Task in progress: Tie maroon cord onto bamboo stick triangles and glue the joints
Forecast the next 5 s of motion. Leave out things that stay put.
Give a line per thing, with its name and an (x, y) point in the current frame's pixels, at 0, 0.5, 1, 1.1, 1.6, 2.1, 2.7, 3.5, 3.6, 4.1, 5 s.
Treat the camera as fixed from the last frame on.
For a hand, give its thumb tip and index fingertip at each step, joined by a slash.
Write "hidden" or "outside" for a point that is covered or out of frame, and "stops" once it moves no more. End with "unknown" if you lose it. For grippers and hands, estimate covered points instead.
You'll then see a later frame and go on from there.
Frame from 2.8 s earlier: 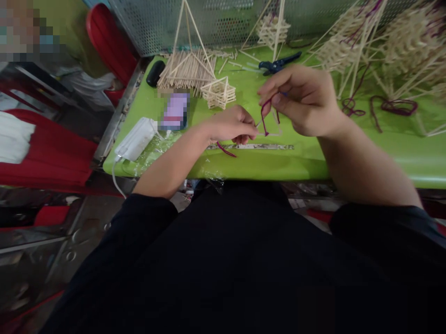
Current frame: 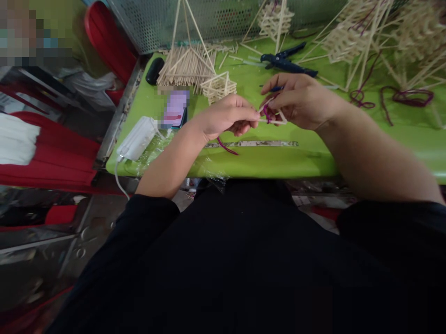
small bamboo stick triangle: (273, 112) (275, 106) (274, 96) (275, 94) (276, 96) (269, 83) (270, 81) (261, 71) (261, 71) (259, 74) (263, 97)
short maroon cord: (268, 111) (264, 101) (265, 96) (265, 94) (271, 99) (266, 95) (270, 116) (269, 112) (270, 111) (266, 99) (266, 104)
left hand: (262, 118)/(252, 126) (263, 114)/(252, 124) (259, 108)/(251, 119) (258, 107)/(251, 118) (258, 107)/(253, 120) (256, 94)/(249, 112) (257, 90)/(249, 109) (252, 84)/(249, 101) (252, 84)/(248, 101) (249, 89)/(243, 104) (250, 109)/(247, 119)
right hand: (266, 110)/(265, 92) (269, 93)/(275, 93) unknown

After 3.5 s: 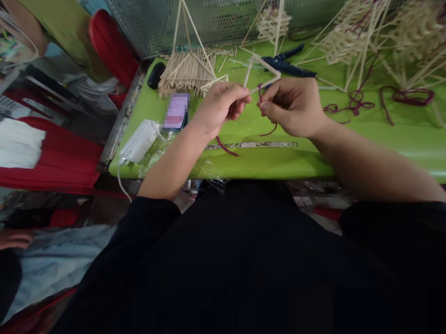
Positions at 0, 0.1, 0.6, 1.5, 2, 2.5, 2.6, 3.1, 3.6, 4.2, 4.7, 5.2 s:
small bamboo stick triangle: (259, 74) (259, 74) (257, 77) (262, 99) (261, 101) (261, 102) (261, 102) (262, 104) (259, 96) (259, 62) (264, 69) (266, 74)
short maroon cord: (268, 113) (269, 113) (265, 101) (265, 106) (264, 106) (264, 107) (264, 107) (264, 108) (264, 101) (263, 104) (272, 112) (277, 115)
left hand: (251, 87)/(248, 103) (251, 86)/(247, 103) (248, 91)/(242, 107) (249, 111)/(246, 121) (247, 112)/(244, 121) (246, 112)/(244, 122) (246, 112)/(244, 122) (246, 114)/(246, 123) (249, 103)/(242, 118) (249, 83)/(245, 99) (248, 88)/(248, 102) (247, 90)/(247, 102)
right hand: (254, 106)/(262, 107) (254, 105)/(262, 109) (255, 109)/(268, 110) (258, 112)/(273, 104) (260, 102)/(273, 103) (259, 101)/(275, 103) (258, 100)/(275, 103) (256, 103)/(274, 101) (264, 92)/(273, 97) (259, 96)/(266, 100) (260, 95)/(266, 105) (257, 100)/(270, 107)

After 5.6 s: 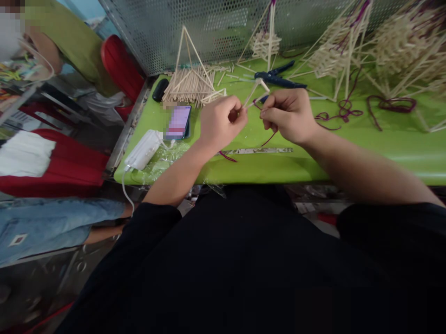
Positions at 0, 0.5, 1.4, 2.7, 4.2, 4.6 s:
small bamboo stick triangle: (258, 93) (259, 97) (250, 86) (248, 75) (246, 73) (245, 73)
short maroon cord: (268, 122) (263, 111) (261, 109) (251, 119) (250, 117) (249, 115)
left hand: (241, 110)/(239, 120) (244, 112)/(237, 123) (247, 100)/(234, 118) (244, 96)/(242, 112) (241, 94)/(240, 109) (239, 91)/(240, 108)
right hand: (253, 113)/(265, 121) (255, 113)/(270, 120) (255, 116)/(268, 121) (288, 71)/(280, 77) (270, 75)/(277, 81) (279, 80)/(276, 84)

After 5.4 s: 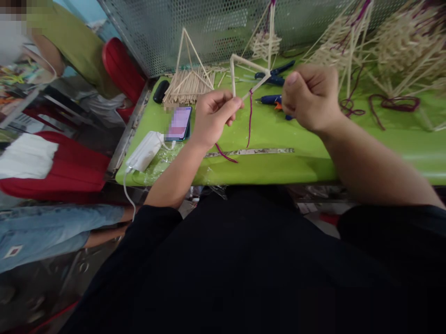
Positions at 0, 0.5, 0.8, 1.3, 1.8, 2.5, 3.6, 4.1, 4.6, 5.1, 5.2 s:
small bamboo stick triangle: (247, 76) (246, 74) (246, 74) (246, 75) (249, 78) (252, 83) (240, 73) (238, 71) (238, 72) stops
right hand: (286, 77)/(291, 103) (272, 98)/(278, 103) (280, 88)/(289, 110) (261, 105)/(270, 106) (273, 100)/(282, 111) (256, 113)/(258, 102) (269, 87)/(278, 94) (281, 76)/(294, 88) (266, 98)/(269, 95) (274, 84)/(287, 106) (270, 87)/(278, 104)

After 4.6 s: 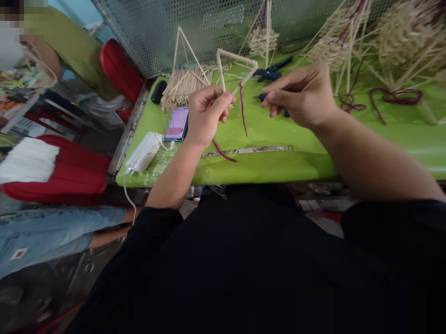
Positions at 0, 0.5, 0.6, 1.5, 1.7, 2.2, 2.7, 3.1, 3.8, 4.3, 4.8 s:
right hand: (262, 95)/(266, 93) (270, 81)/(284, 103) (267, 84)/(275, 101) (259, 98)/(263, 98) (256, 102)/(264, 99) (259, 105)/(280, 106) (269, 91)/(274, 102) (262, 103)/(264, 97) (266, 93)/(272, 102) (263, 95)/(266, 93) (268, 92)/(276, 96)

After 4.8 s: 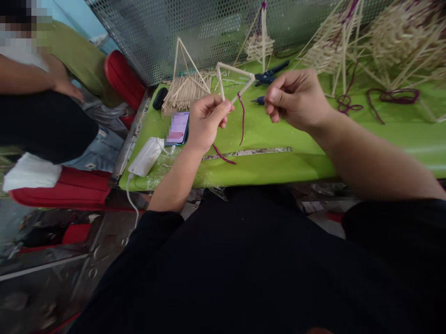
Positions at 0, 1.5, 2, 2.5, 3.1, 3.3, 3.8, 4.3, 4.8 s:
small bamboo stick triangle: (233, 81) (240, 65) (238, 86) (238, 86) (243, 89) (245, 91) (239, 80) (240, 84) (244, 88)
short maroon cord: (243, 118) (247, 104) (242, 122) (246, 119) (252, 118) (254, 121) (249, 112) (239, 118) (235, 121)
left hand: (232, 98)/(228, 116) (239, 81)/(233, 98) (232, 102)/(231, 113) (233, 102)/(233, 113) (237, 105)/(235, 117) (240, 106)/(237, 118) (234, 93)/(233, 107) stops
right hand: (263, 97)/(272, 100) (260, 94)/(265, 92) (251, 106)/(256, 113) (250, 109)/(253, 108) (254, 109)/(262, 109) (256, 101)/(262, 101) (246, 111)/(252, 110) (244, 111)/(252, 112) (251, 95)/(262, 99)

